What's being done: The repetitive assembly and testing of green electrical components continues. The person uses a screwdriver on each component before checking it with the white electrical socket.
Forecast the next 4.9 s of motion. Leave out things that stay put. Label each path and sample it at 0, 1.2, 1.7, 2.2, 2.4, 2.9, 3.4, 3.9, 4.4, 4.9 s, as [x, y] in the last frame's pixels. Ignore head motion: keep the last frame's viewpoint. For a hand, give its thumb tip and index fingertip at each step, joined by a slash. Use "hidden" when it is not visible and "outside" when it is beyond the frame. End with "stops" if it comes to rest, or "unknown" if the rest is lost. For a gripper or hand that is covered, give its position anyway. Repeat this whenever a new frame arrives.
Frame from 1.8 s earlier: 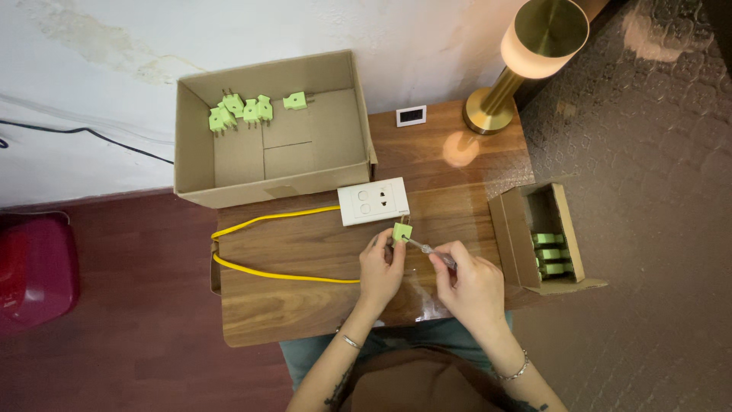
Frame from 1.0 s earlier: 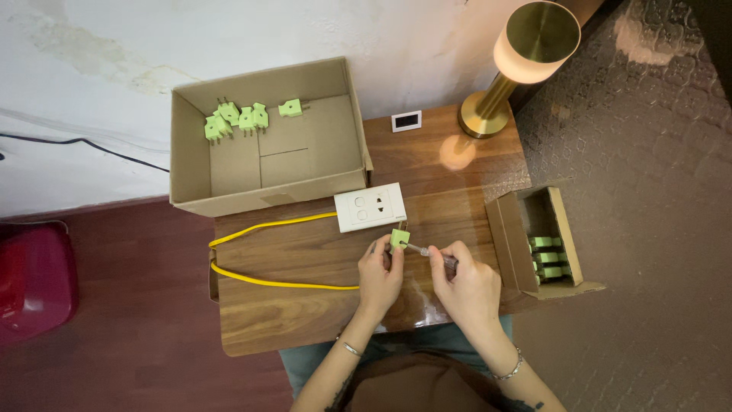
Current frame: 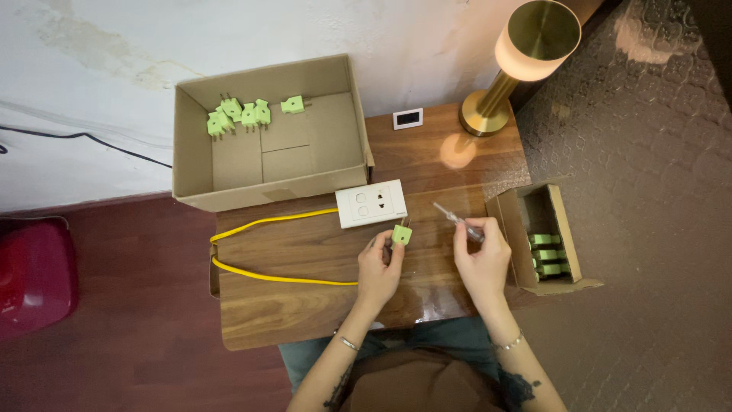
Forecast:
green plug with yellow cable: [401, 235] [395, 221] [384, 194] stops
left hand: [399, 244]/[399, 236] [384, 247]/[393, 238] [370, 221]/[347, 200] [373, 216]/[351, 194] [373, 217]/[352, 195] [372, 215]/[356, 196] [373, 214]/[360, 195] stops
right hand: [462, 226]/[467, 224] [401, 217]/[392, 213] [380, 202]/[381, 188] stops

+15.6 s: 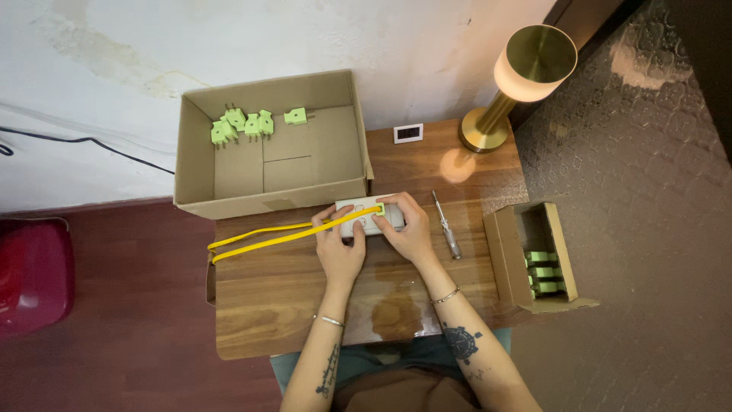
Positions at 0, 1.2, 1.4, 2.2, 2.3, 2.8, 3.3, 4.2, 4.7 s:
left hand: [358, 222]/[352, 208] [374, 226]/[357, 207] stops

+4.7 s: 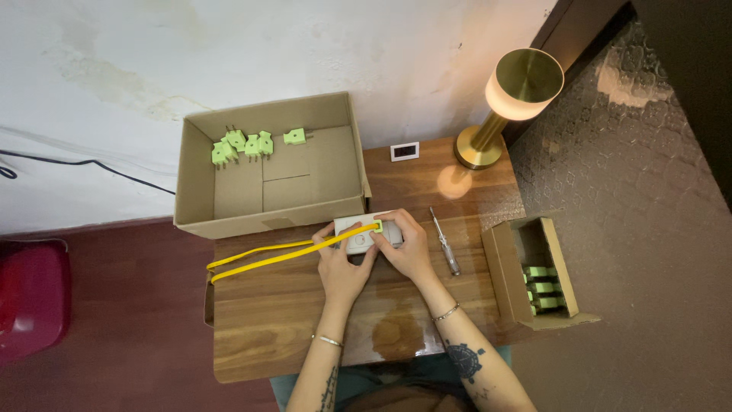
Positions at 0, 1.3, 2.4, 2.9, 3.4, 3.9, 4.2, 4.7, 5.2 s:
left hand: [377, 245]/[360, 225] [376, 245]/[360, 224] [377, 245]/[360, 224] [375, 246]/[362, 226] [354, 234]/[342, 219] [359, 236]/[340, 221] [359, 237]/[341, 224] [366, 237]/[343, 230] [365, 237]/[343, 226]

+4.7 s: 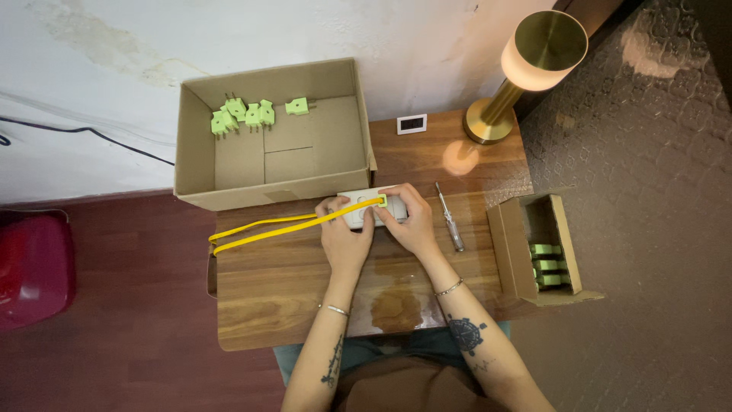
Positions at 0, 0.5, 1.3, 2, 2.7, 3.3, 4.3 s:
green plug with yellow cable: [382, 200] [382, 200] [381, 202] [381, 202] [381, 203] [382, 203] [393, 231]
left hand: [371, 211]/[348, 203] [370, 211]/[348, 199] [379, 221]/[361, 193] [380, 221]/[361, 193] [382, 220]/[362, 194] [380, 221]/[362, 194] [400, 261]/[396, 260]
right hand: [375, 207]/[381, 193] [375, 207]/[380, 194] [374, 211]/[379, 194] [376, 208]/[377, 194] [374, 211]/[378, 194] [376, 211]/[379, 195] [387, 238]/[389, 222]

